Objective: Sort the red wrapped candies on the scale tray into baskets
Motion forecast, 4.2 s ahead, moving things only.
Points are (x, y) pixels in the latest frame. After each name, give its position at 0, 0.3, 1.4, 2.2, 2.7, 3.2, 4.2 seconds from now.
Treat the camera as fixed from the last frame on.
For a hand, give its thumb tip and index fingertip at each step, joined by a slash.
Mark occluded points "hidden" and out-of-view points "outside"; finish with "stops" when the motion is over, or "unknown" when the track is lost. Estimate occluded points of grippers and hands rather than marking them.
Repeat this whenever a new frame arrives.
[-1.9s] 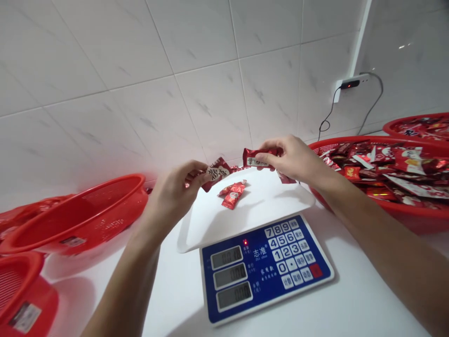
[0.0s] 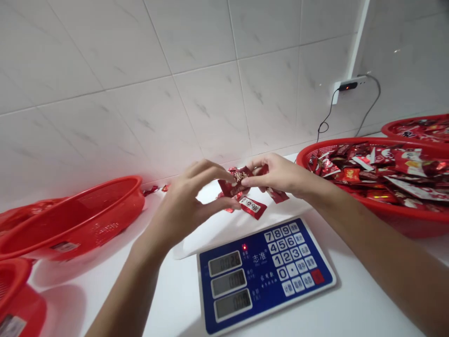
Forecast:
dark red candy with large white label: (237, 180) (236, 194) hidden (219, 210) stops
dark red candy with white flower print: (278, 195) (277, 200) (268, 198) (234, 177) (235, 181) (226, 172) (238, 183)
left hand: (235, 189)/(230, 185) (234, 193)/(229, 206) (276, 219)/(248, 191) (230, 186)/(229, 188) (226, 178)/(229, 199) (228, 176)/(227, 191) (232, 184)/(228, 188)
right hand: (238, 182)/(238, 184) (241, 194)/(240, 193) (230, 151)/(243, 170) (235, 187)/(235, 184) (240, 179)/(240, 178) (249, 173)/(238, 186) (264, 179)/(249, 172)

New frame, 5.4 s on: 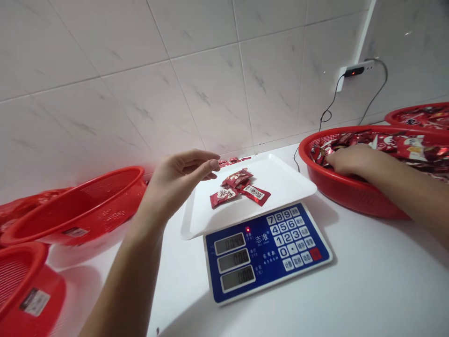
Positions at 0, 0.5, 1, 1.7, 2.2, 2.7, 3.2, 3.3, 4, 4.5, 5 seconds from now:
red packet with gold floral pattern: hidden hidden hidden (228, 164) (228, 168) (238, 201) (238, 199) (238, 200) (239, 200) (239, 200) (240, 197)
large red packet with gold characters and barcode: hidden hidden (318, 111) (258, 160) (299, 117) (301, 114) (298, 116) (294, 118) (244, 166) (261, 145) (262, 142)
small red candy with yellow lettering: hidden hidden (356, 79) hidden hidden hidden hidden hidden (261, 142) (282, 125) (284, 122)
left hand: (222, 162)/(222, 161) (220, 161)/(221, 162) (215, 149)/(215, 152) (228, 161)/(220, 154) (231, 176)/(228, 169) (232, 178)/(231, 174) (241, 209)/(241, 194) (242, 201)/(241, 187) (245, 164)/(242, 160) (226, 158)/(220, 153) (260, 201)/(252, 170)

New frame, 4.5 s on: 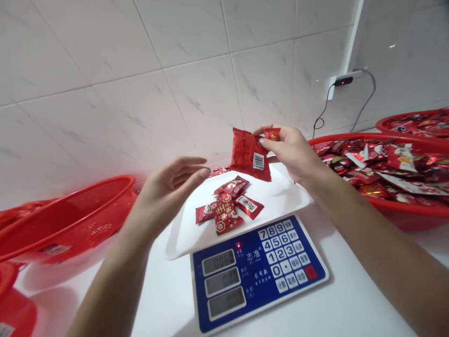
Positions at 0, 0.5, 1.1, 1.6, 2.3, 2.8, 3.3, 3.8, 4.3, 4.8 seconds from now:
red candy with rectangular white label: (248, 206) (248, 206) (242, 210) (250, 209) (231, 194) (205, 177) (216, 187) (218, 198) (206, 185) (208, 189)
red packet with gold floral pattern: (226, 214) (230, 209) (223, 204) (236, 204) hidden hidden hidden hidden hidden hidden
left hand: (212, 171)/(208, 164) (251, 213)/(244, 179) (234, 208)/(237, 199) (261, 215)/(251, 182) (234, 198)/(239, 191) (214, 181)/(213, 172) (221, 192)/(223, 183) (221, 202)/(227, 189) (216, 196)/(221, 181) (218, 192)/(218, 180)

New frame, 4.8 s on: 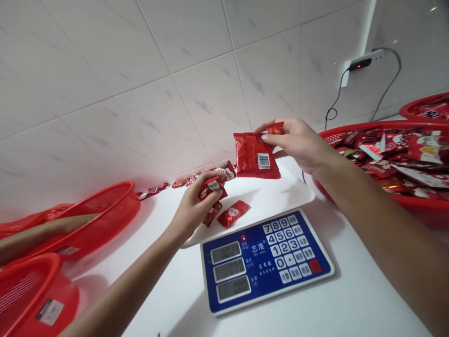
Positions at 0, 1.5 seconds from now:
red candy with rectangular white label: (213, 185) (216, 174)
left hand: (223, 188)/(223, 177) (231, 176)/(225, 176)

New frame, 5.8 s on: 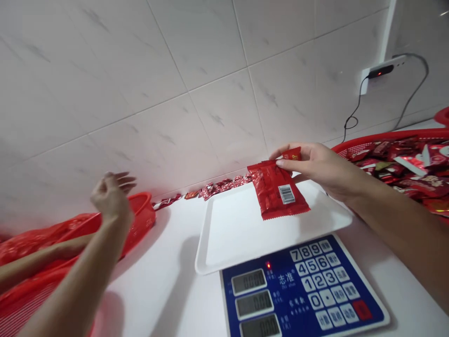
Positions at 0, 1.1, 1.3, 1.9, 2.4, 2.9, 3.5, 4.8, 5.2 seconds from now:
large red packet with gold characters and barcode: (277, 189) (243, 220) (230, 201) (258, 217) stops
dark red candy with round white label: hidden (268, 212) (268, 198) (275, 169) (265, 179) (252, 190) (256, 183) (247, 200) (248, 205)
small red candy with yellow lettering: (292, 154) (274, 192) (279, 181) (296, 152) (286, 161) (273, 173) (272, 188) (275, 172) (267, 174)
right hand: (275, 163)/(271, 161) (261, 210)/(263, 212) (267, 196)/(265, 195) (272, 163)/(272, 163) (264, 171)/(265, 171) (248, 185)/(250, 187) (243, 193)/(258, 211) (265, 175)/(266, 179) (259, 175)/(268, 188)

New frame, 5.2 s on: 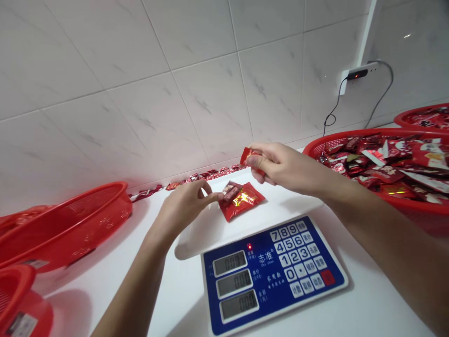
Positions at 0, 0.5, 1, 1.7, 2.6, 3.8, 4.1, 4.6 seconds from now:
dark red candy with round white label: (231, 192) hidden hidden hidden (219, 194) (219, 194) hidden hidden
small red candy with yellow lettering: (250, 158) (230, 178) (238, 182) (240, 190) (233, 202) (233, 202) (233, 202) hidden
red packet with white edges: hidden hidden hidden hidden hidden (242, 157) (222, 177) (238, 188)
left hand: (226, 191)/(209, 201) (232, 173)/(219, 199) (232, 177)/(223, 197) (237, 187)/(231, 196) (210, 181)/(212, 189) (219, 179)/(221, 174) (228, 181)/(223, 187) (238, 188)/(243, 191)
right hand: (243, 159)/(251, 172) (222, 175)/(238, 196) (229, 167)/(250, 192) (240, 187)/(247, 190) unknown

